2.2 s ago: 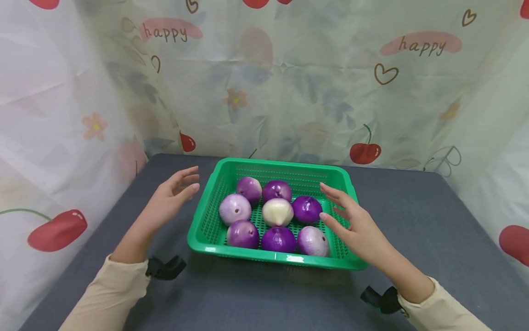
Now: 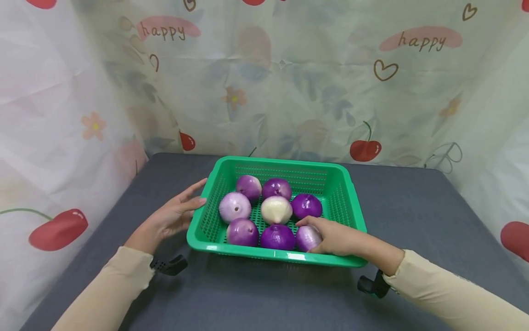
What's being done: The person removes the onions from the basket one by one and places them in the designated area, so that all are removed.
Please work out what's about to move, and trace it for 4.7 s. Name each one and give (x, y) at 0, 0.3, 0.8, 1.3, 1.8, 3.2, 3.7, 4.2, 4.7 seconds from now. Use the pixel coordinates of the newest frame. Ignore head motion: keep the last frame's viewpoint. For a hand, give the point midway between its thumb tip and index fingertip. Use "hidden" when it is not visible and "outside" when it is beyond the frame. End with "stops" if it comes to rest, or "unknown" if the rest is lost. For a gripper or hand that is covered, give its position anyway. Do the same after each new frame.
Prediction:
purple onion with pale end: (309, 238) (310, 234) (332, 199) (379, 167) (386, 175) (371, 188) stops
right hand: (300, 236) (300, 231) (325, 195) (374, 164) (382, 171) (368, 188) stops

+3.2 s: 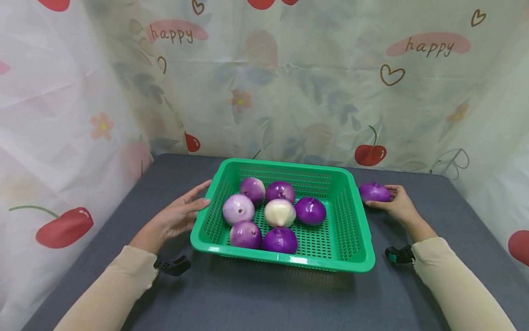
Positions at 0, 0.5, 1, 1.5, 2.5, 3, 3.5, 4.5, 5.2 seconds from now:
dark purple onion: (280, 241) (280, 241) (280, 241) (280, 241) (280, 241) (280, 241) (281, 240) (293, 216) (371, 165)
right hand: (373, 192) (373, 193) (373, 193) (373, 191) (323, 182) (286, 219) (279, 234) (293, 212) (372, 165)

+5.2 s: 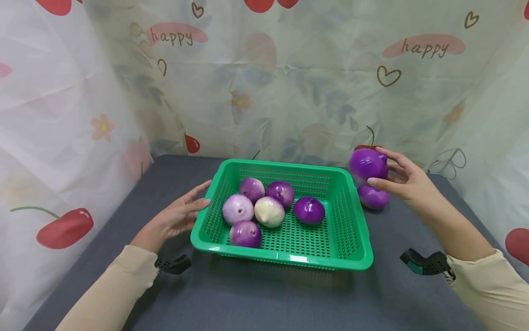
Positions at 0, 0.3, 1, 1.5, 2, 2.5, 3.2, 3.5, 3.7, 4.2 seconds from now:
dark purple onion: (369, 165) (394, 165) (409, 183) (409, 193) (405, 198) stops
right hand: (369, 164) (394, 163) (408, 180) (407, 190) (405, 195) (402, 195) (402, 195) (403, 195) (405, 193) (404, 159)

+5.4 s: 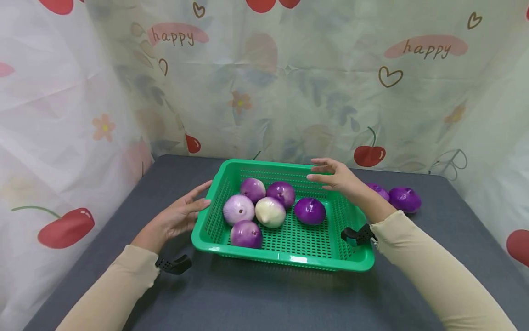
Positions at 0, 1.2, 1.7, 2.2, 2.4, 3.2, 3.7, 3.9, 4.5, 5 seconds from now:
dark purple onion: (310, 211) (309, 210) (314, 187) (364, 155) (385, 154) (438, 179) (443, 193) (442, 197) (440, 203) (439, 205)
right hand: (309, 169) (302, 205) (312, 183) (361, 154) (381, 151) (439, 178) (444, 191) (442, 196) (440, 200) (439, 203)

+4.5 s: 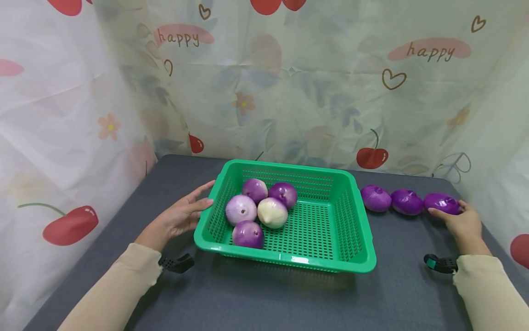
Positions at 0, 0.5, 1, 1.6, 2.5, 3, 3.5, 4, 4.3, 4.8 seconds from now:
right hand: (443, 203) (442, 205) (441, 205) (442, 205) (446, 186) (387, 157) (317, 188) (270, 211) (254, 215) (246, 219)

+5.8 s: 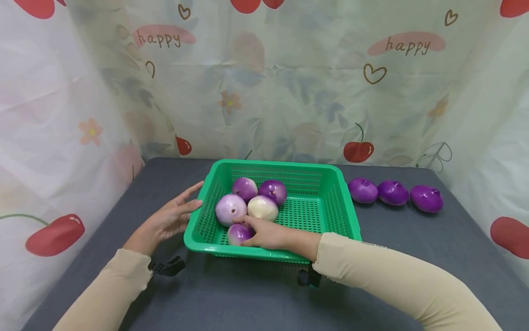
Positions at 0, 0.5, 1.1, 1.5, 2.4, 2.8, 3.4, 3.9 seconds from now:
purple and white onion: (241, 234) (242, 232) (255, 209) (302, 175) (415, 160) (395, 182) (371, 206) (370, 210)
right hand: (237, 229) (238, 228) (252, 201) (303, 166) (414, 161) (394, 182) (371, 203) (369, 207)

